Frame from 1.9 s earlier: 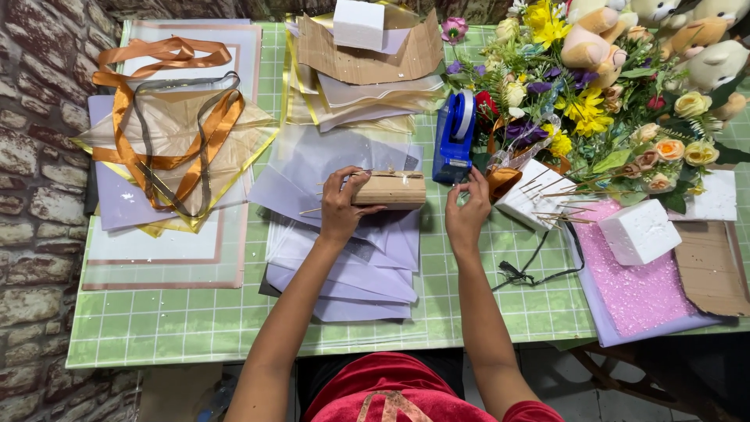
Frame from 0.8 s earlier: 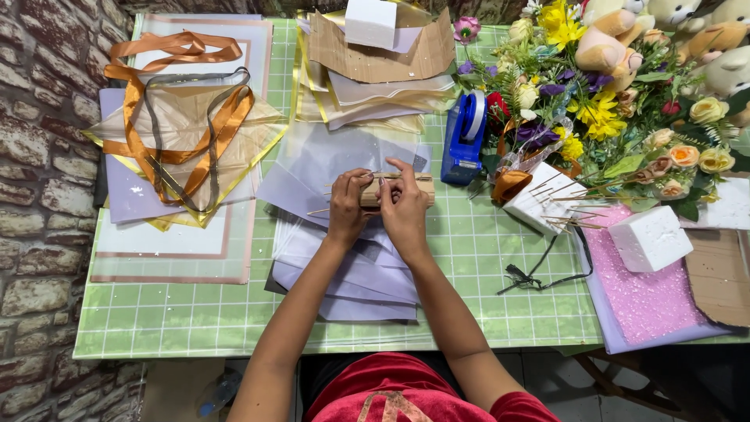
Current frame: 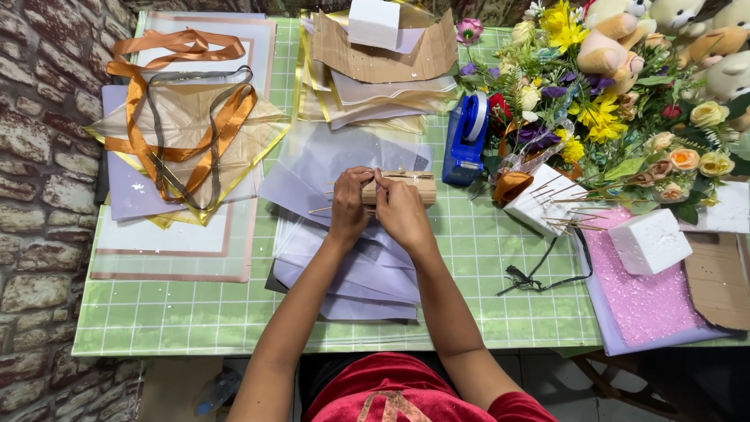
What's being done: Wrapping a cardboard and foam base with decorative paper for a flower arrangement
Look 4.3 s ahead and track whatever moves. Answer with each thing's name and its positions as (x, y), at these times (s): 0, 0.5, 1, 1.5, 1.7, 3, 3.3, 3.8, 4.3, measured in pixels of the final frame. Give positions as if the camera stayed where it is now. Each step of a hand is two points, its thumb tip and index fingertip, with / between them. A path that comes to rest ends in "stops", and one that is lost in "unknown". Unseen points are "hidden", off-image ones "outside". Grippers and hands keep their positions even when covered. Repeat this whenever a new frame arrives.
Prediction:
left hand: (389, 198)/(370, 179) (392, 199)/(371, 178) (397, 206)/(371, 178) (396, 206)/(371, 178) (389, 206)/(374, 175) (405, 203)/(400, 165) (404, 205)/(395, 168) stops
right hand: (382, 188)/(375, 177) (385, 191)/(381, 191) (385, 163)/(382, 174) (406, 183)/(409, 159) (401, 193)/(407, 170) (416, 189)/(429, 162) (483, 165)/(485, 156) (473, 162)/(473, 158) (473, 159)/(474, 160)

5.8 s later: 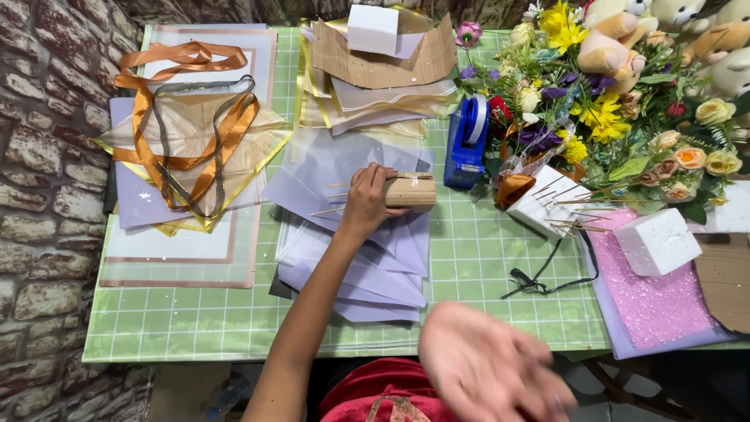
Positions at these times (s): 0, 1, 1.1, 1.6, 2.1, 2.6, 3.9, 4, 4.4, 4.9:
right hand: outside/(512, 421) (466, 187)/(465, 192) (467, 189)/(465, 194) (470, 193)/(467, 193) (414, 186)/(451, 150) (404, 181)/(394, 174) (402, 180)/(404, 159) (402, 182)/(406, 161) (392, 202)/(396, 181) (418, 192)/(422, 169)

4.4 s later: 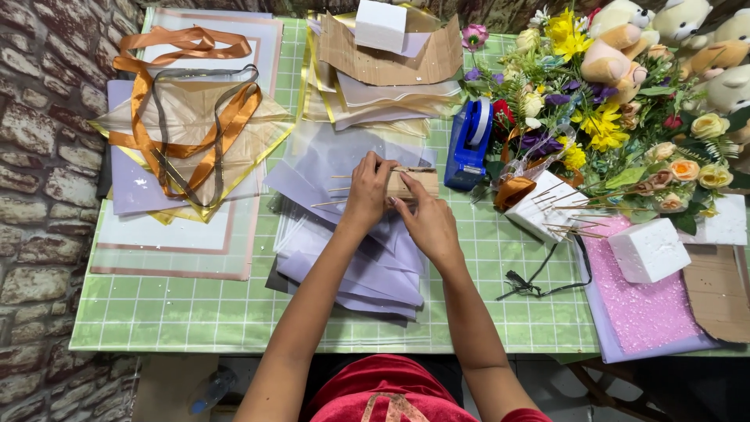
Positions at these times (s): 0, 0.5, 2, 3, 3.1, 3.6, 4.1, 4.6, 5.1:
right hand: (396, 200)/(400, 178) (422, 190)/(427, 168) (411, 200)/(419, 178) (475, 164)/(479, 164) (476, 164)/(478, 165) (481, 168)/(481, 173) (475, 185)/(475, 187) (480, 190)/(481, 193) (448, 172)/(444, 168)

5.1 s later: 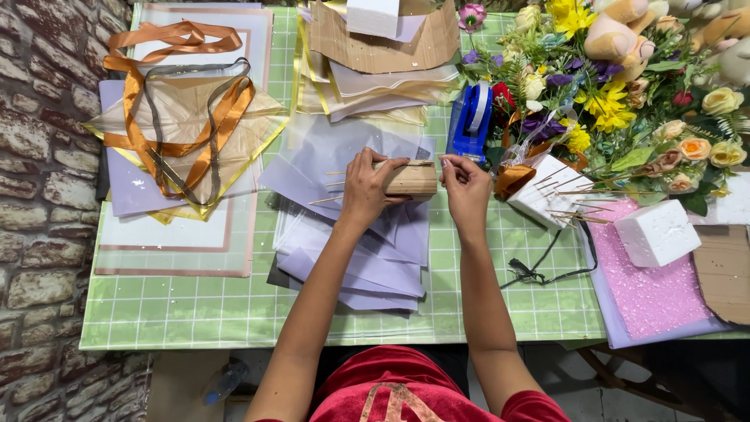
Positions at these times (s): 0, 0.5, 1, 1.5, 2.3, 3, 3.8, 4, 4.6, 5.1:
cardboard-wrapped foam base with skewers: (405, 178) (406, 178) (406, 178) (403, 179) (405, 178) (406, 178) (385, 165) (381, 168) (400, 177) (404, 174)
left hand: (407, 199)/(402, 162) (407, 201)/(403, 161) (406, 201)/(403, 160) (407, 201)/(404, 161) (404, 201)/(403, 160) (405, 199)/(399, 142) (368, 180)/(363, 160) (372, 185)/(362, 161) (382, 190)/(368, 160) (392, 193)/(373, 160)
right hand: (445, 161)/(442, 156) (436, 161)/(429, 152) (437, 173)/(426, 164) (443, 206)/(423, 166) (439, 166)/(423, 159) (410, 200)/(422, 157) (371, 219)/(378, 199) (399, 202)/(407, 192) (404, 193)/(434, 158) (412, 188)/(438, 160)

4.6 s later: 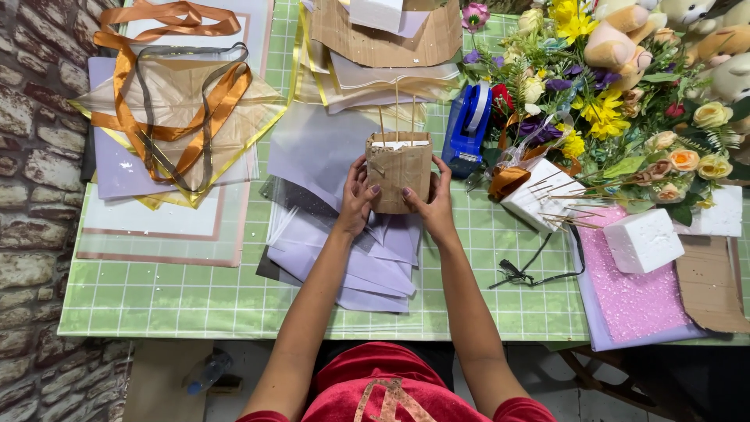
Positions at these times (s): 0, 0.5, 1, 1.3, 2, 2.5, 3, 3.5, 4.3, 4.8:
cardboard-wrapped foam base with skewers: (398, 173) (403, 170) (390, 166) (376, 176) (391, 173) (372, 162) (370, 163) (376, 170) (217, 166) (221, 167)
folded translucent lavender wrapping paper: (337, 158) (337, 158) (337, 158) (337, 158) (337, 158) (337, 158) (337, 158) (313, 172) (323, 178) (330, 175)
left hand: (380, 185)/(367, 154) (390, 188)/(372, 155) (362, 182)/(365, 153) (348, 182)/(367, 165) (368, 179)/(366, 156) (362, 178)/(336, 155) (367, 182)/(331, 154) (381, 195)/(336, 165) (219, 173)/(184, 178) (219, 174)/(179, 164)
right hand: (403, 190)/(433, 156) (410, 185)/(437, 158) (407, 195)/(408, 169) (394, 194)/(399, 173) (408, 184)/(430, 161) (439, 180)/(423, 160) (395, 202)/(392, 187) (394, 205)/(401, 179) (389, 203)/(387, 188) (389, 202)/(387, 187)

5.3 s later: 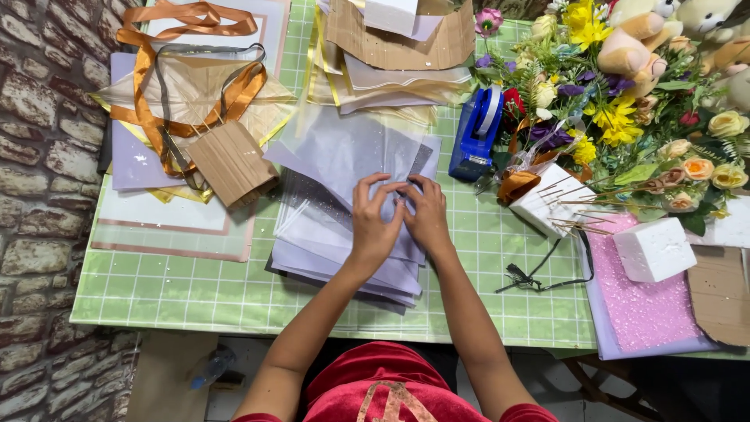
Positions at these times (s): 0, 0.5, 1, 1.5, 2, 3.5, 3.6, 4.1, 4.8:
folded translucent lavender wrapping paper: (349, 165) (363, 167) (364, 166) (372, 170) (372, 171) stops
left hand: (398, 203)/(403, 186) (384, 209)/(379, 183) (379, 221)/(374, 183) (379, 228)/(363, 180) (398, 236)/(372, 185) (372, 167)/(373, 149) stops
right hand: (398, 204)/(398, 193) (402, 200)/(417, 214) (372, 215)/(371, 195) (370, 220)/(374, 184) (403, 195)/(406, 174) (385, 212)/(381, 190) (385, 211)/(382, 188) (338, 193)/(353, 159) (402, 155)/(422, 133)

